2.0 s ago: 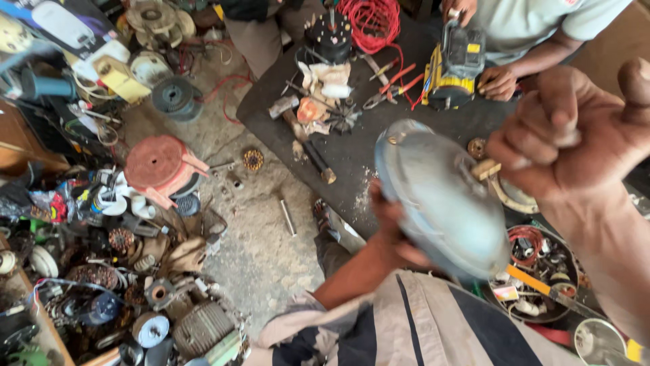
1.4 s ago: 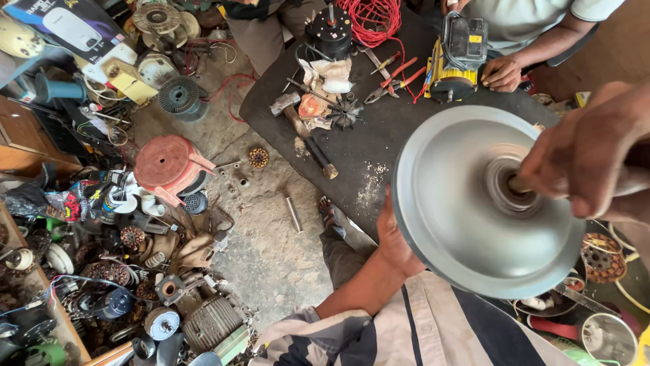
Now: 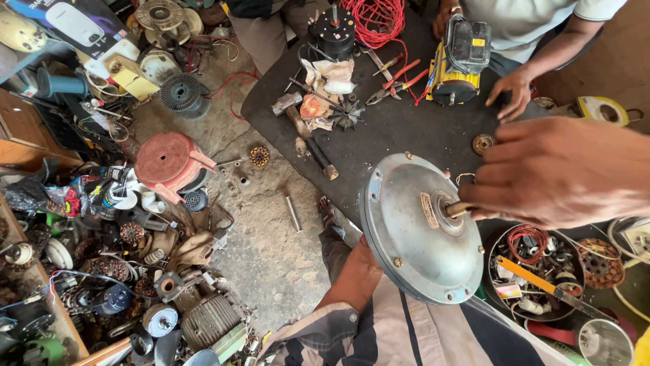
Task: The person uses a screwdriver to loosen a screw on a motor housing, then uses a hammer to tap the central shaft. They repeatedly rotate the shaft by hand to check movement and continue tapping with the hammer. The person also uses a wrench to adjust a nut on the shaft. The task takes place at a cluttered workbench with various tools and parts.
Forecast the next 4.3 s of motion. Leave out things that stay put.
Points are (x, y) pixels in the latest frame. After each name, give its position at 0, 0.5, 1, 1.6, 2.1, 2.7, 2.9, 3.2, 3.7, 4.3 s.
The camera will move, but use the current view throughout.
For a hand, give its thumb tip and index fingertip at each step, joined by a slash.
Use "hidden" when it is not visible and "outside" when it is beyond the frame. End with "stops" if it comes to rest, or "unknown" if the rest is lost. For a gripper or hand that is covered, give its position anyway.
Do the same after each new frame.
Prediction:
round blue-grey fan motor housing with shaft: (422, 228) (424, 218) (427, 222) (431, 209) (432, 228) (433, 199) (423, 205) (403, 216) (385, 207) (396, 211)
left hand: (394, 191)/(430, 178) (381, 199)/(415, 188) (382, 199)/(417, 189) (386, 195)/(425, 186) (400, 201)/(442, 196) (361, 189)/(401, 179) (370, 195)/(406, 187) (366, 201)/(400, 192) (350, 201)/(385, 188) (352, 198)/(395, 187)
right hand: (495, 218)/(487, 195) (480, 205)/(469, 178) (471, 189)/(500, 205) (558, 100)/(499, 137) (576, 117)/(477, 189) (521, 172)/(451, 196) (503, 184)/(442, 204) (470, 182)/(426, 203) (421, 198)/(411, 179) (437, 207)/(431, 195)

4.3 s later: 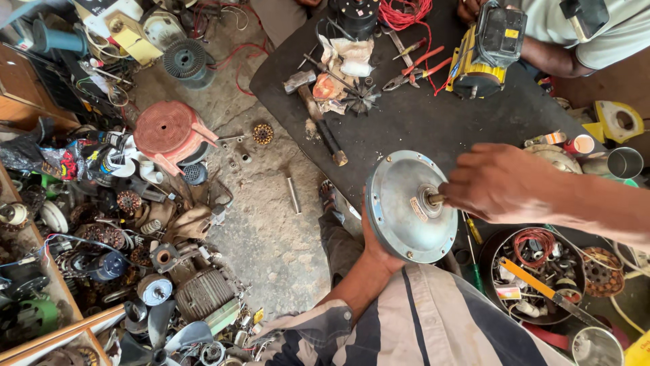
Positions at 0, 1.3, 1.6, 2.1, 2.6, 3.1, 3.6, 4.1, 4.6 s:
round blue-grey fan motor housing with shaft: (411, 206) (396, 208) (389, 203) (388, 191) (396, 182) stops
long green-handled screwdriver: (472, 254) (472, 254) (472, 254) (472, 254) (471, 248) (467, 241) (455, 238) stops
left hand: (365, 189)/(411, 180) (358, 192)/(392, 189) (358, 192)/(376, 193) (378, 182)/(360, 157) (398, 198)/(398, 145) stops
right hand: (457, 206)/(450, 192) (420, 204)/(416, 197) (401, 193)/(409, 199) (450, 230)/(459, 220) (479, 266)/(481, 257) (480, 274)/(482, 256) (476, 272)/(475, 255) stops

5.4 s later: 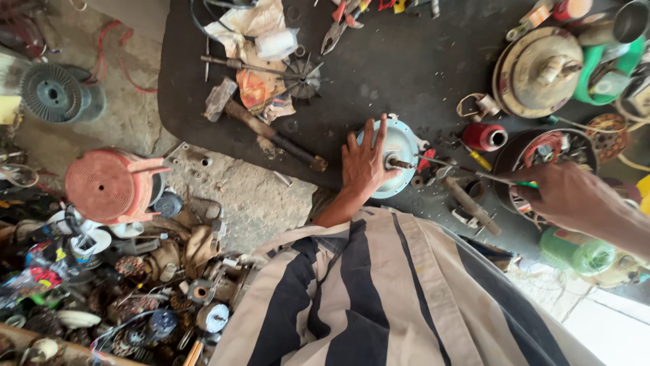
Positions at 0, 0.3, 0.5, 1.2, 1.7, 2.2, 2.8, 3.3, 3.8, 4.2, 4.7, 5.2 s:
long green-handled screwdriver: (483, 175) (482, 173) (477, 168) (477, 167) (508, 187) (514, 214) (500, 204) (497, 205) (495, 183) (484, 166) (483, 158) (467, 154)
left hand: (398, 175)/(384, 114) (397, 175)/(384, 115) (397, 177)/(383, 117) (398, 176)/(381, 116) (399, 176)/(363, 125) (398, 174)/(359, 132) (401, 175)/(356, 131) (401, 173)/(356, 130) (402, 172)/(358, 130) (401, 171)/(364, 132) (402, 169)/(353, 137) (400, 169)/(356, 134)
right hand: (522, 192)/(502, 177) (513, 186)/(502, 172) (534, 197)/(499, 168) (510, 182)/(497, 168) (541, 217)/(540, 199) (543, 236)/(542, 225) (538, 227)/(531, 216) (538, 229)/(531, 216) (556, 206)/(522, 184) (555, 173)/(498, 161) (552, 167)/(508, 150) (541, 159)/(490, 152)

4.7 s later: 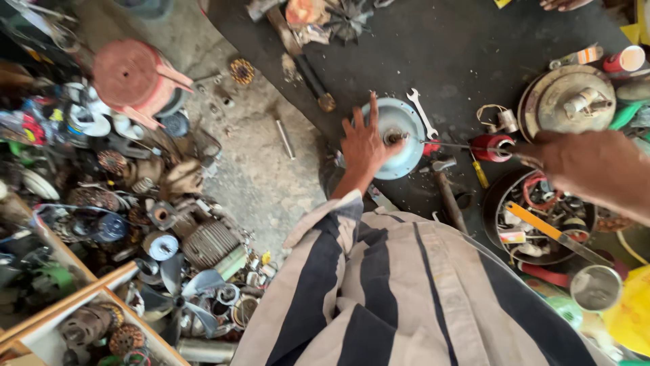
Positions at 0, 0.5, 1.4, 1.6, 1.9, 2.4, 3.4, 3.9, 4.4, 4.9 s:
round blue-grey fan motor housing with shaft: (389, 138) (389, 140) (388, 142) (391, 143) (381, 129) (381, 126) stops
long green-handled screwdriver: (481, 148) (467, 140) (517, 170) (506, 192) (497, 199) (484, 188) (468, 150) (467, 144) (474, 147) (466, 143)
left hand: (404, 145)/(371, 92) (402, 147)/(374, 94) (405, 146)/(370, 97) (406, 147)/(375, 96) (399, 127)/(362, 87) (397, 122)/(357, 91) (401, 126)/(371, 83) stops
right hand: (543, 169)/(507, 144) (535, 157)/(490, 141) (550, 204)/(544, 182) (538, 225)/(535, 207) (520, 227)/(514, 210) (509, 216)/(504, 200) (513, 170)/(486, 150) (495, 157)/(490, 147) (512, 151)/(502, 149) (521, 165)/(495, 143)

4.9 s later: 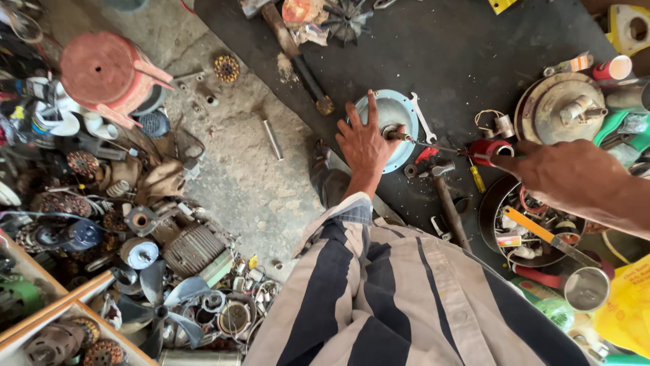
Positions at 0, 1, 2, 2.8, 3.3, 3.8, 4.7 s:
round blue-grey fan motor housing with shaft: (385, 131) (386, 124) (384, 135) (394, 123) (395, 123) (398, 128) (398, 127)
long green-handled screwdriver: (473, 155) (482, 141) (524, 162) (493, 198) (490, 197) (488, 181) (483, 157)
left hand: (403, 130)/(370, 91) (404, 127)/(371, 85) (394, 142)/(348, 97) (409, 124)/(372, 84) (409, 126)/(372, 84) (411, 136)/(380, 82) (418, 132)/(387, 84)
right hand: (530, 178)/(503, 154) (523, 160)/(510, 136) (549, 197)/(552, 183) (521, 230)/(515, 214) (523, 229)/(515, 211) (536, 212)/(505, 185) (516, 177)/(499, 160)

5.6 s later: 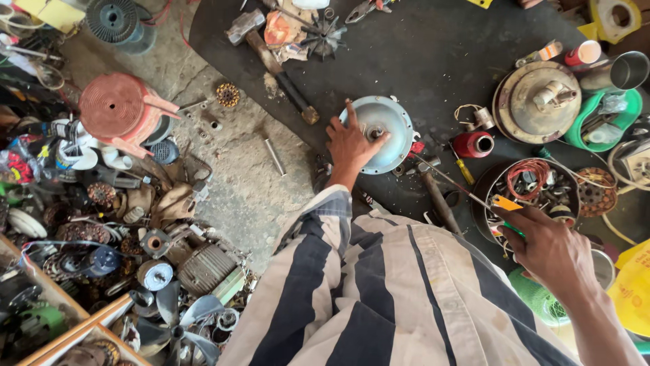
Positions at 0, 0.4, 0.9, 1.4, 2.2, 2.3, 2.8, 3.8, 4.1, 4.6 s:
long green-handled screwdriver: (471, 195) (464, 195) (463, 194) (465, 189) (465, 182) (467, 177) (462, 158) (545, 208) stops
left hand: (391, 139)/(351, 97) (391, 143)/(352, 100) (393, 143)/(351, 101) (394, 142)/(352, 101) (394, 143)/(352, 101) (393, 143)/(353, 102) (394, 146)/(361, 97) (381, 164)/(354, 103) (378, 168)/(359, 106) (383, 167)/(360, 107)
right hand: (507, 233)/(503, 216) (490, 226)/(487, 209) (490, 226)/(486, 207) (495, 219)/(488, 201) (498, 201)/(482, 180) (506, 195)/(482, 172) (504, 172)/(474, 152) (529, 245)/(538, 226) (428, 171)/(424, 144) (395, 142)/(403, 149)

